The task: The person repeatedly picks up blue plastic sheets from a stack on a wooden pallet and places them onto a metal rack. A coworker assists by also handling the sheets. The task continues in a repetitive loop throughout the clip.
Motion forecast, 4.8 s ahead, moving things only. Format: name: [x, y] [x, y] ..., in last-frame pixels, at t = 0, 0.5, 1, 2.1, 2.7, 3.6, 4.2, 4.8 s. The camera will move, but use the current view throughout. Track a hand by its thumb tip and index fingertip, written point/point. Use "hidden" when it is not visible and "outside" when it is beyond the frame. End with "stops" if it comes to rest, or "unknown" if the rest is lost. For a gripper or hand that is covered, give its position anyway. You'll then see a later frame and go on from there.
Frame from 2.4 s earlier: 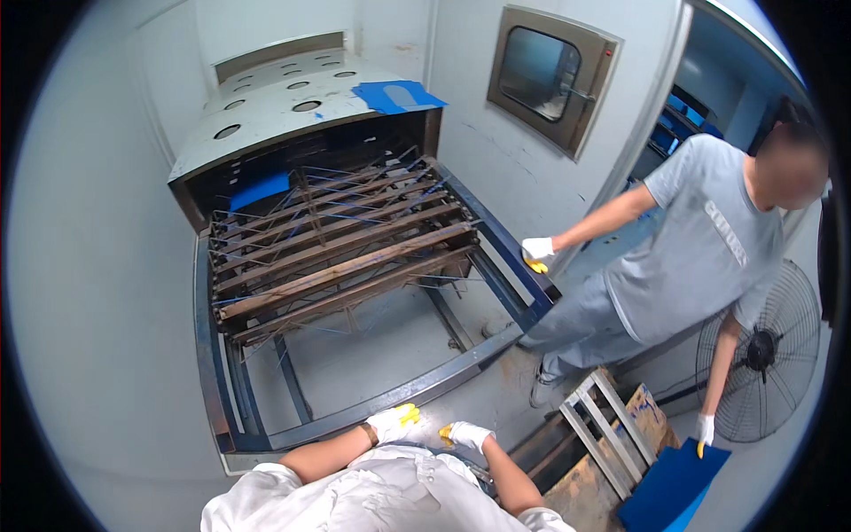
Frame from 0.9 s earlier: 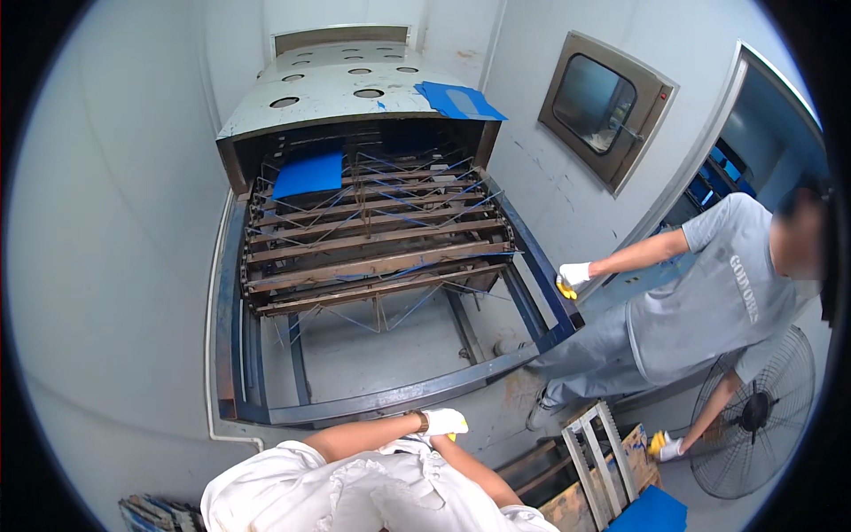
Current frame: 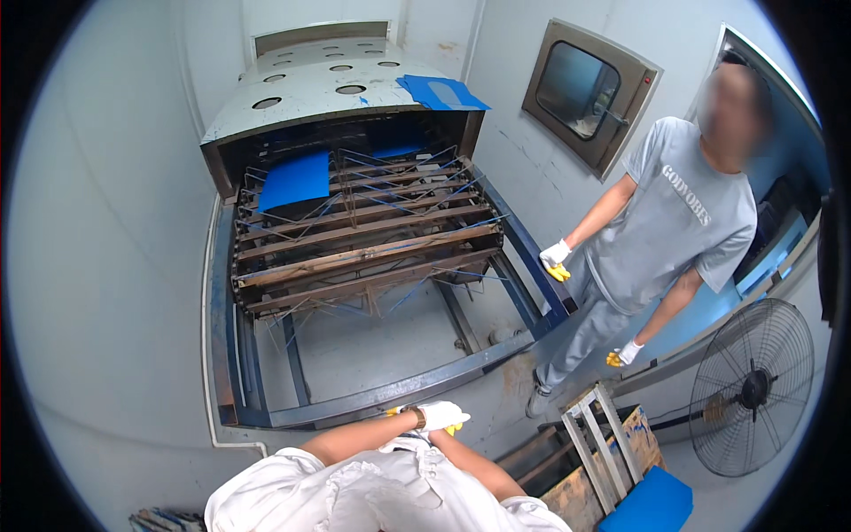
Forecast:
blue plastic sheet: [295, 181] [295, 181] [295, 181] [295, 181] [247, 195] [623, 428] [672, 501] [655, 515]
left hand: [469, 420]/[457, 427] [465, 433]/[456, 435] [454, 429]/[455, 433] [320, 382]/[327, 382] [318, 373]/[327, 373] [405, 422]/[409, 424] [446, 439]/[449, 440] [433, 443]/[435, 444]

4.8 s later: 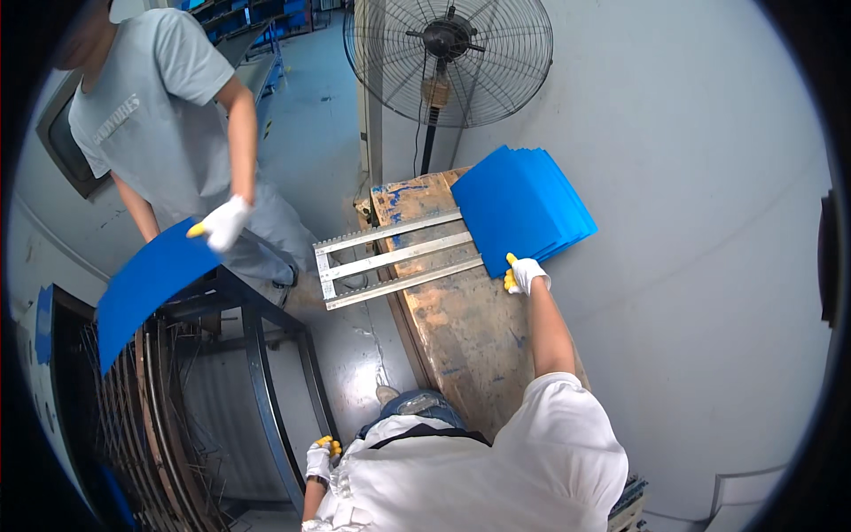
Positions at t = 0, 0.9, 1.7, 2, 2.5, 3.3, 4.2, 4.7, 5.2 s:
blue plastic sheet: [117, 495] [117, 495] [117, 495] [117, 495] [117, 495] [117, 495] [117, 495] [117, 495] [138, 514]
left hand: [327, 441]/[330, 438] [311, 433]/[313, 429] [308, 446]/[306, 438] [312, 441]/[309, 432] [315, 440]/[311, 435] [291, 464]/[290, 468] [250, 528]/[255, 522] stops
right hand: [504, 263]/[506, 270] [285, 475]/[289, 470] [270, 472]/[282, 472] [265, 470]/[282, 467] [269, 479]/[284, 474] [272, 484]/[285, 477] [287, 476]/[286, 462] [212, 528]/[216, 528] outside/[154, 526]

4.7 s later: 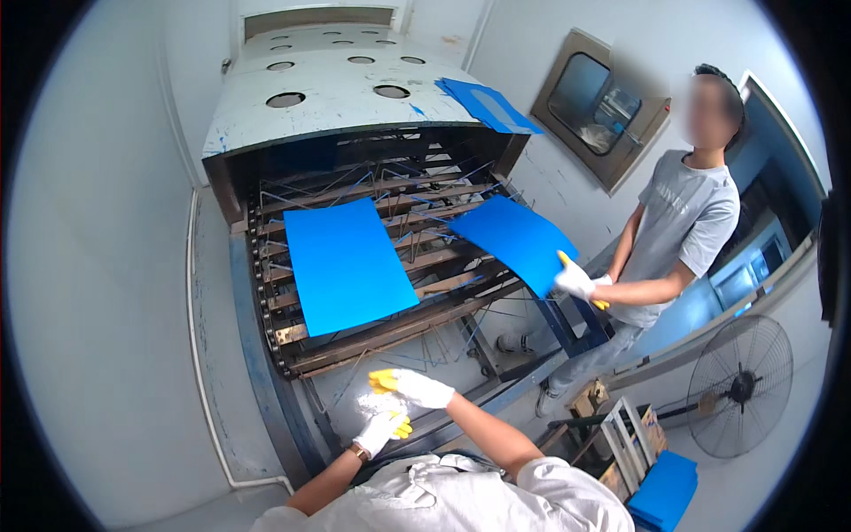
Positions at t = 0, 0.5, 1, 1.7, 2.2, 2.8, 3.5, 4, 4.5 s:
blue plastic sheet: [348, 263] [375, 271] [497, 374] [615, 422] [670, 458] [677, 475] [671, 472] [671, 484] [670, 485]
left hand: [401, 418]/[408, 420] [384, 412]/[389, 410] [442, 383]/[443, 374] [556, 413]/[558, 416] [537, 450]/[540, 451] [521, 451]/[524, 452] [513, 453]/[516, 454] [516, 451]/[518, 451] [492, 429]/[496, 431]
right hand: [388, 382]/[375, 378] [389, 331]/[395, 316] [577, 412]/[568, 395] [608, 460]/[606, 455] [639, 493]/[638, 494] [653, 495]/[653, 494] [631, 501]/[633, 503] [616, 500]/[608, 504] [574, 431]/[559, 440]

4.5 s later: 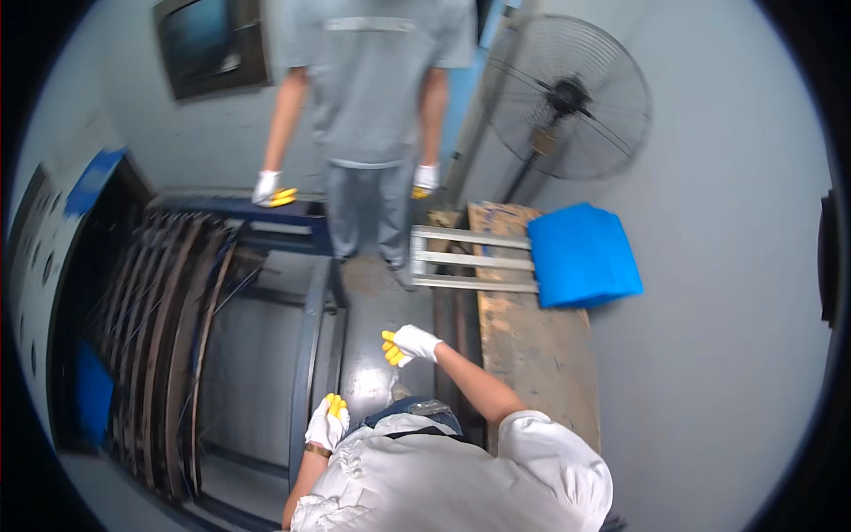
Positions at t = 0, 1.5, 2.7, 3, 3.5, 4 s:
blue plastic sheet: [92, 392] [92, 392] [181, 396] [263, 374] [460, 273] [560, 254]
left hand: [323, 401]/[330, 398] [234, 462]/[227, 450] [195, 426]/[187, 415] [240, 372]/[235, 359] [336, 332]/[352, 330] [318, 391]/[329, 389]
right hand: [385, 335]/[386, 352] [118, 402]/[123, 411] [204, 383]/[191, 373] [338, 379]/[320, 362] [497, 326]/[490, 320] [563, 287]/[558, 283]

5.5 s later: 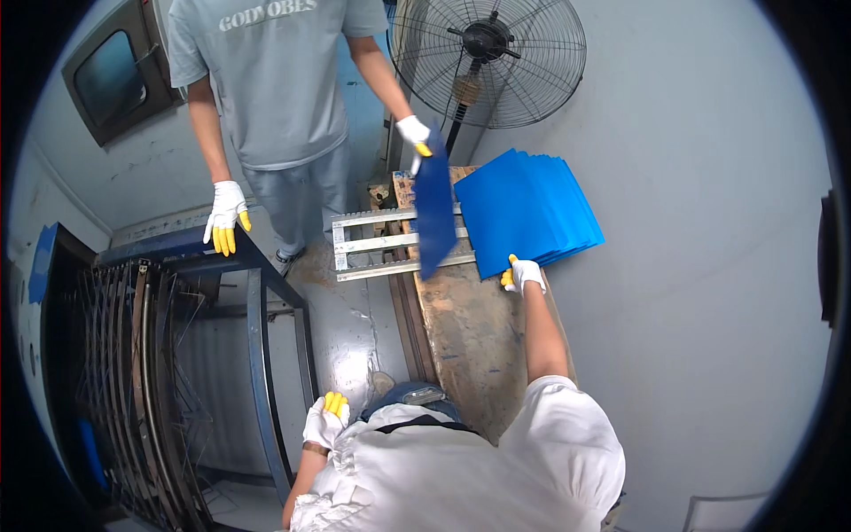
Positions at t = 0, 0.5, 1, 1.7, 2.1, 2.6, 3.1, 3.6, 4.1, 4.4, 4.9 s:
blue plastic sheet: [90, 450] [90, 450] [90, 450] [90, 450] [90, 450] [97, 459] [81, 453] [177, 445] [260, 328] [390, 236] [490, 211]
left hand: [320, 398]/[328, 396] [306, 408]/[312, 404] [264, 439]/[269, 439] [217, 503]/[229, 514] [234, 488]/[245, 482] [212, 496]/[215, 485] [218, 490]/[222, 482] [180, 450]/[168, 435] [216, 353]/[234, 337] [283, 354]/[300, 349] [297, 393]/[308, 389]
right hand: [510, 256]/[507, 268] [425, 319]/[426, 336] [280, 380]/[294, 391] [272, 418]/[276, 406] [249, 442]/[253, 443] [111, 463]/[115, 470] [100, 461]/[94, 451] [199, 432]/[188, 423] [349, 343]/[342, 329] [435, 278]/[434, 282] [505, 241]/[505, 238]

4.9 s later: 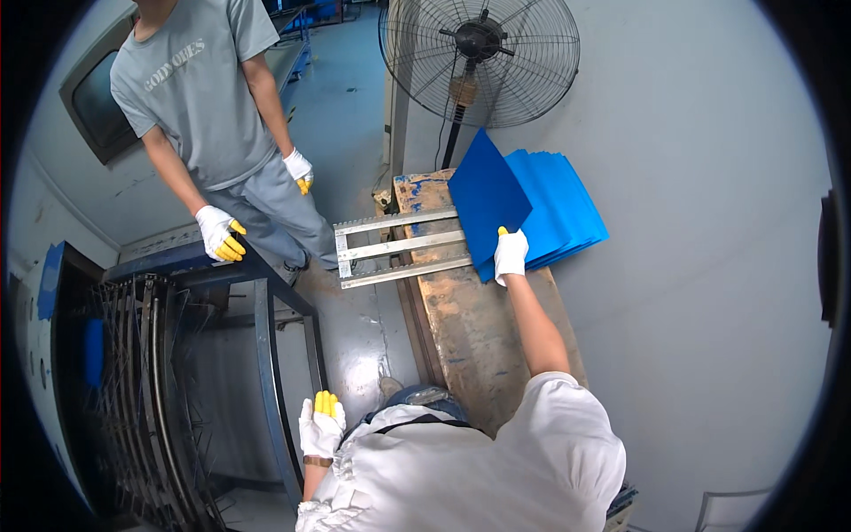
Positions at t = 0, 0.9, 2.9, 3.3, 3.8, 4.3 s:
blue plastic sheet: [488, 201] [492, 206] [504, 213] [495, 216] [489, 230] [489, 230]
right hand: [507, 231]/[507, 227] [509, 241]/[512, 237] [521, 242]/[514, 245] [517, 248]/[511, 249] [457, 298]/[451, 305] [293, 391]/[294, 395]

